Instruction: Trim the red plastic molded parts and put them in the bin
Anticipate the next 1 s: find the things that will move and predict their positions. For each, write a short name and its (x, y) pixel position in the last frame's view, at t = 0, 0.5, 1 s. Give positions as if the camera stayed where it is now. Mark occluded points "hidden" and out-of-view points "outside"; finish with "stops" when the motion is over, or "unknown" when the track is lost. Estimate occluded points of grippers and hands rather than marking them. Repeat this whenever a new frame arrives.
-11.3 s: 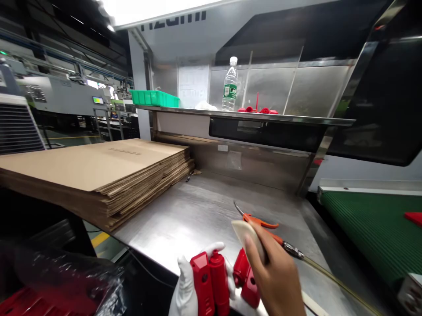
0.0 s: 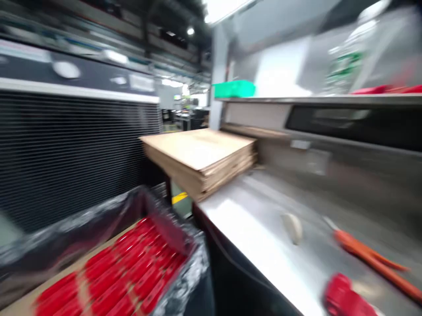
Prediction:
red plastic molded part: (346, 300) (346, 300) (336, 279)

